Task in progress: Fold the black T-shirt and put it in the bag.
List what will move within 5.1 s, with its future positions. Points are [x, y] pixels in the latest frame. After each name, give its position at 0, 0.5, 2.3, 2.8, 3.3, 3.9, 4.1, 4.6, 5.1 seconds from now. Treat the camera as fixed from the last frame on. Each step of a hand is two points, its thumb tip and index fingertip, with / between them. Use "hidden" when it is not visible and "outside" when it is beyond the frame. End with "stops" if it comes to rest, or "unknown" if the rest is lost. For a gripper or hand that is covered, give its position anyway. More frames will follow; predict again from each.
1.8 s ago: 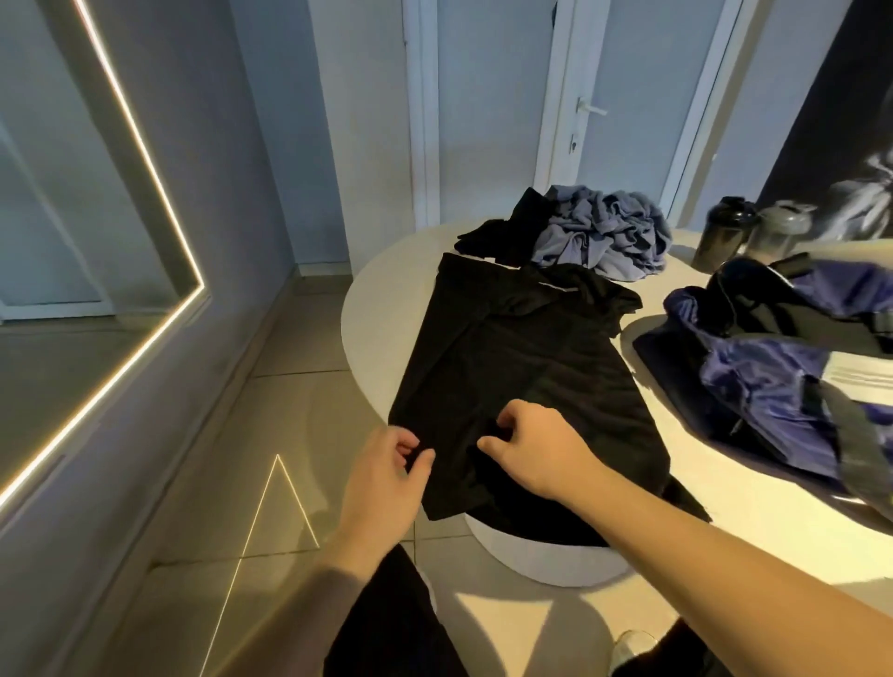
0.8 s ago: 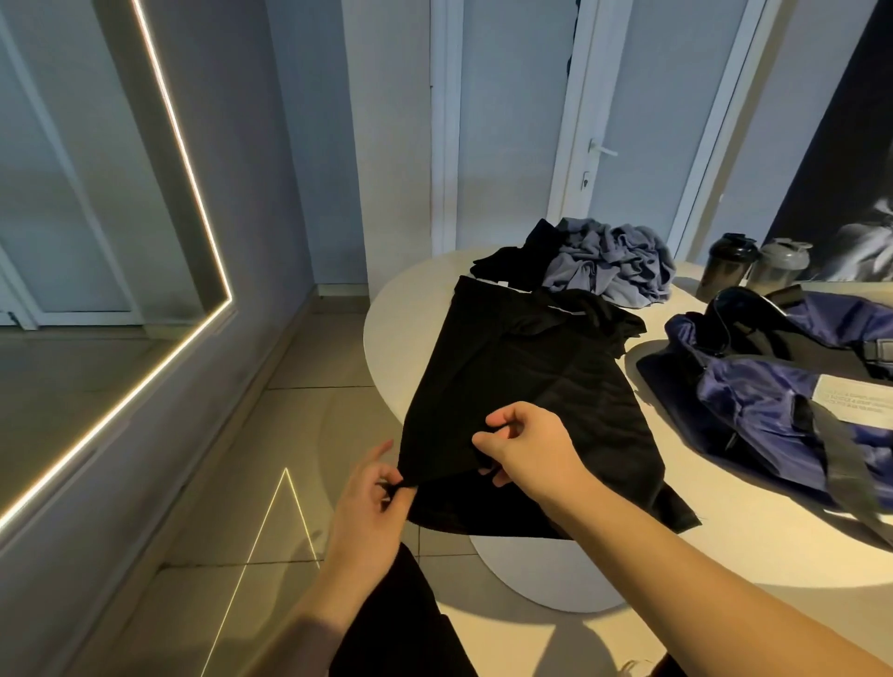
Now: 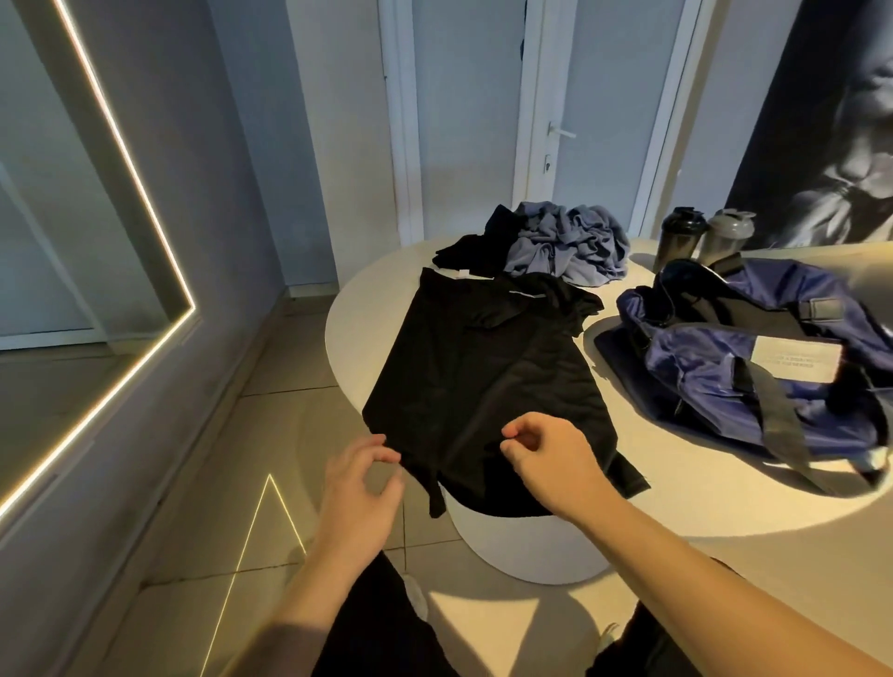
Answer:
black T-shirt: [486, 384] [507, 380] [481, 346] [474, 340] [460, 379] [460, 367] [460, 377] [455, 385] [458, 386]
left hand: [401, 471]/[406, 459] [565, 464]/[559, 454] [560, 392]/[541, 406] [515, 385]/[498, 405] [461, 410]/[443, 412] [443, 437]/[434, 433] [408, 429]/[407, 436] [390, 447]/[396, 451] [398, 490]/[401, 451]
right hand: [505, 438]/[502, 436] [621, 473]/[628, 452] unknown

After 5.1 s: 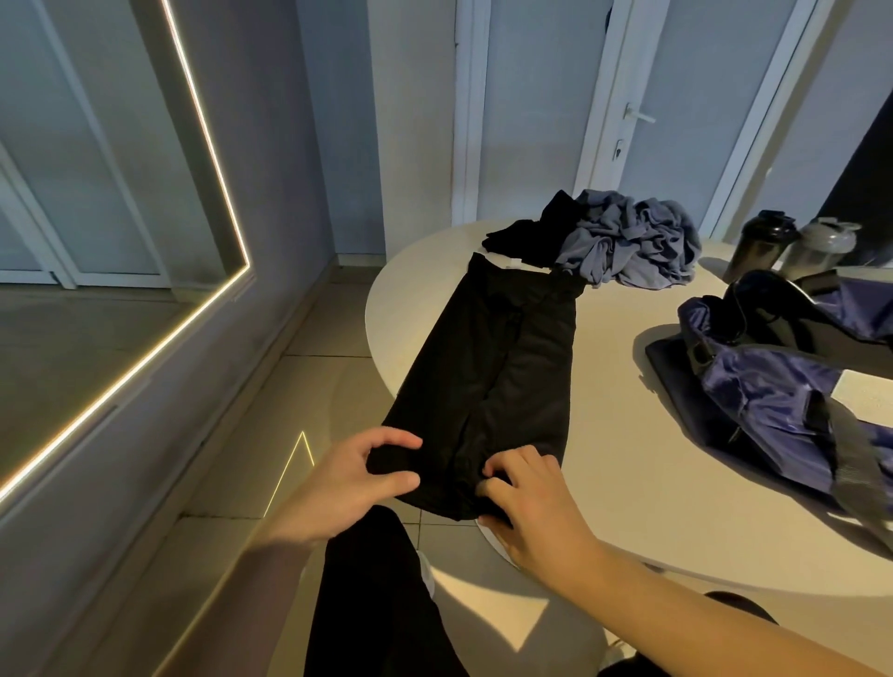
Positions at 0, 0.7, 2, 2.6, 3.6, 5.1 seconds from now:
black T-shirt: [491, 380] [497, 384] [529, 386] [519, 373] [514, 391] [519, 386]
left hand: [416, 477]/[424, 439] [415, 467]/[427, 425] [475, 338]/[470, 357] [462, 337]/[460, 328] [478, 284]/[448, 281] [470, 414]/[475, 386]
right hand: [481, 527]/[476, 494] [501, 563]/[501, 512] [582, 363]/[574, 343] [556, 343]/[553, 327] [557, 301]/[582, 291] [572, 418]/[561, 410]

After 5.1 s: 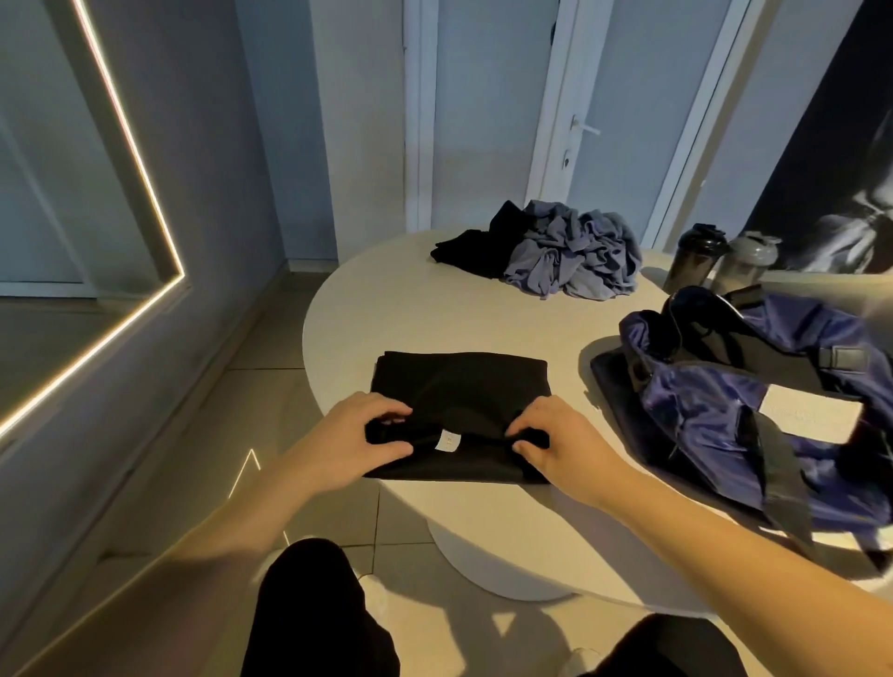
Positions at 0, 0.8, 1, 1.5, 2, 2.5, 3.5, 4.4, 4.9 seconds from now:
black T-shirt: [460, 412] [468, 430] [463, 432] [473, 432] [448, 403] [473, 444] [457, 406] [492, 445] [578, 455]
left hand: [408, 444]/[414, 413] [452, 377]/[445, 368] [467, 410]/[441, 368] [464, 404]/[461, 361] [512, 448]/[506, 400] [409, 545]/[477, 491] [413, 376]/[410, 396] [499, 423]/[494, 415] [581, 349]/[583, 361]
right hand: [515, 444]/[504, 436] [490, 376]/[492, 353] [480, 402]/[488, 369] [492, 419]/[510, 390] [520, 446]/[511, 413] [532, 530]/[527, 449] [500, 363]/[507, 378] [520, 393]/[519, 387] [580, 412]/[594, 374]

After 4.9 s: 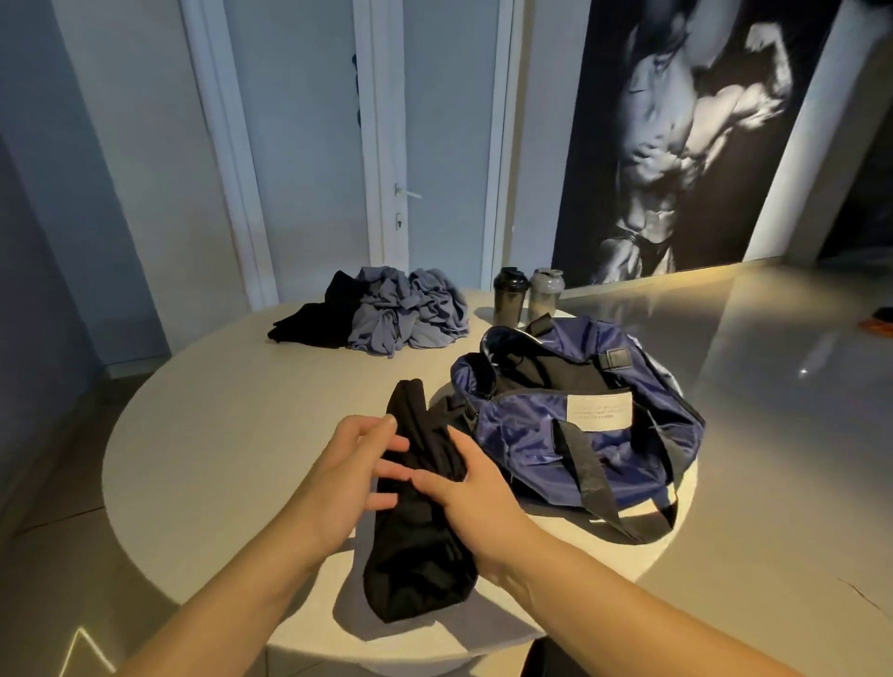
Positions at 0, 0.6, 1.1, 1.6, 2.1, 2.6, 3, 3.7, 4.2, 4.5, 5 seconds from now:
black T-shirt: [416, 516] [647, 395] [616, 356] [521, 350] [501, 372] [504, 366] [508, 388] [508, 386] [493, 382] [471, 388] [499, 372]
purple duffel bag: [575, 412] [546, 431] [567, 444] [539, 474] [541, 464] [540, 464] [537, 466] [535, 463] [536, 466] [538, 468] [526, 472]
left hand: [391, 416]/[400, 424] [561, 380]/[550, 363] [564, 406]/[550, 413] [536, 423]/[537, 425] [495, 408]/[486, 420] [497, 394]/[493, 389] [499, 405]/[482, 422] [515, 426]/[490, 441] [503, 419]/[465, 418] [456, 357]/[449, 347] [466, 321]/[459, 328]
right hand: [407, 474]/[418, 432] [638, 393]/[642, 351] [615, 353]/[593, 329] [517, 334]/[517, 304] [528, 407]/[507, 365] [500, 391]/[505, 397] [551, 388]/[550, 381] [547, 411]/[527, 378] [517, 387]/[500, 367] [483, 384]/[462, 373] [457, 396]/[436, 387]

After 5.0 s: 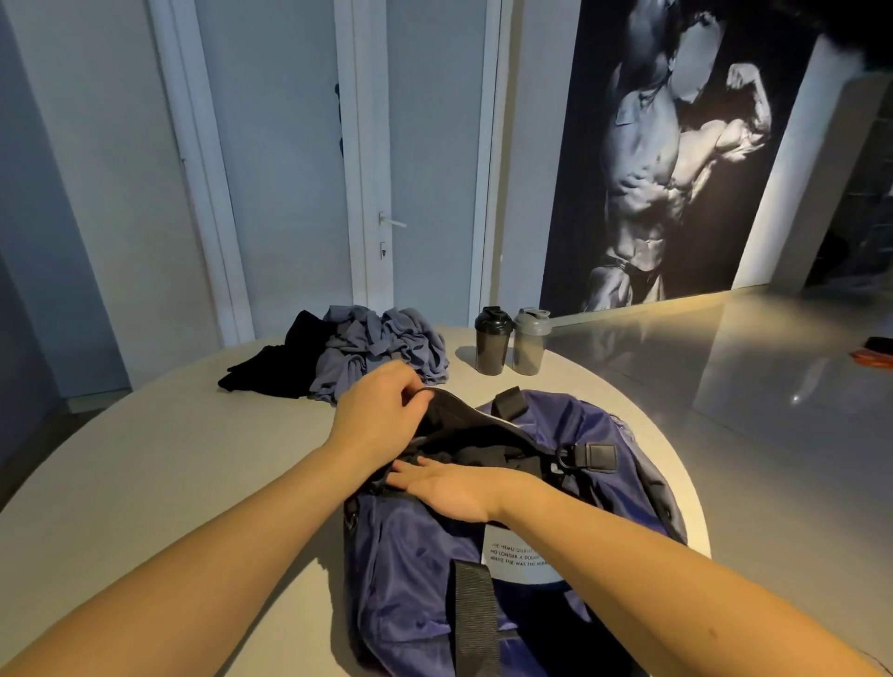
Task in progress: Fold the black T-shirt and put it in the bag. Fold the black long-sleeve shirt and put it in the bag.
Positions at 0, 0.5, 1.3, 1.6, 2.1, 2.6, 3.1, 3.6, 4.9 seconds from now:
black T-shirt: [467, 455] [425, 474] [517, 439] [517, 439] [517, 439] hidden hidden hidden hidden
purple duffel bag: [509, 544] [511, 537] [516, 514] [531, 475] [580, 466] [574, 435] stops
black long-sleeve shirt: [282, 363] [282, 363] [282, 363] [282, 363] [282, 363] [282, 363] [263, 382] [251, 518] [237, 606]
left hand: [429, 388]/[419, 396] [431, 384]/[423, 394] [444, 560]/[386, 479] [488, 504]/[436, 448] [365, 437]/[337, 420] [253, 412]/[240, 398] [234, 390]/[223, 385] [201, 570]/[180, 578] [103, 495]/[150, 476]
right hand: [417, 481]/[394, 465] [424, 500]/[425, 463] [512, 549]/[538, 479] [540, 499]/[564, 445] [423, 415]/[419, 374] [283, 387]/[282, 356] [263, 417]/[265, 420] [285, 565]/[273, 572] [323, 426]/[305, 426]

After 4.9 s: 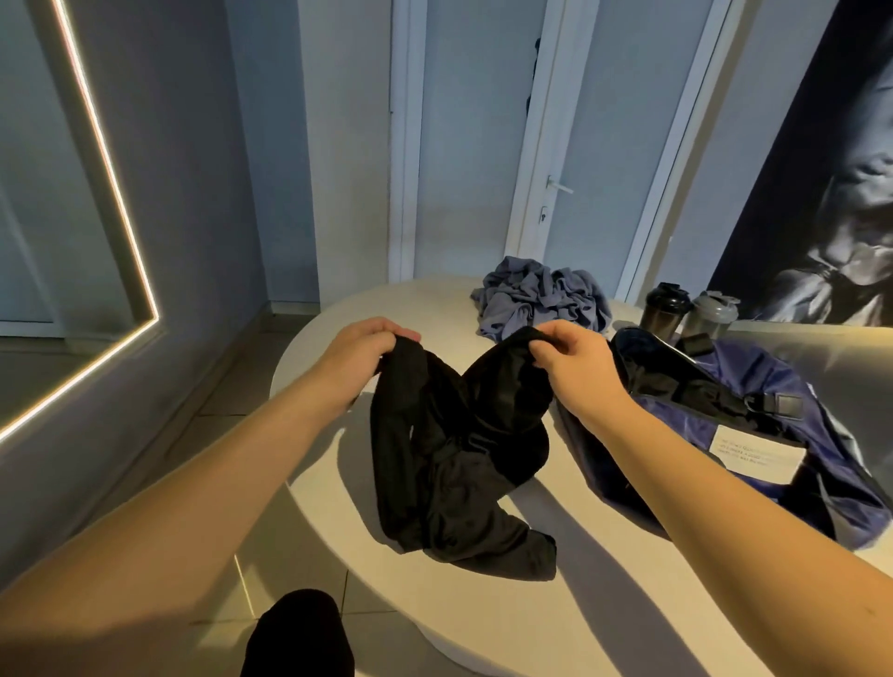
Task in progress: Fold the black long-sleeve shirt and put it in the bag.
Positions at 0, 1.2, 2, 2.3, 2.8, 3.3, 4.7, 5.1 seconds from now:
black long-sleeve shirt: [458, 454] [431, 484] [437, 464] [441, 470] [441, 431] [452, 336] [413, 373] [418, 421]
left hand: [391, 349]/[418, 346] [407, 359]/[410, 402] [369, 321]/[375, 328] [398, 373]/[396, 350] [468, 275]/[477, 267] [505, 90]/[485, 61] [353, 102]/[326, 100] [405, 257]/[385, 238]
right hand: [538, 343]/[524, 340] [504, 446]/[496, 438] [519, 356]/[510, 365] [537, 329]/[513, 333] [529, 289]/[514, 308] [534, 167]/[517, 156] [544, 321]/[540, 325] [524, 272]/[522, 280]

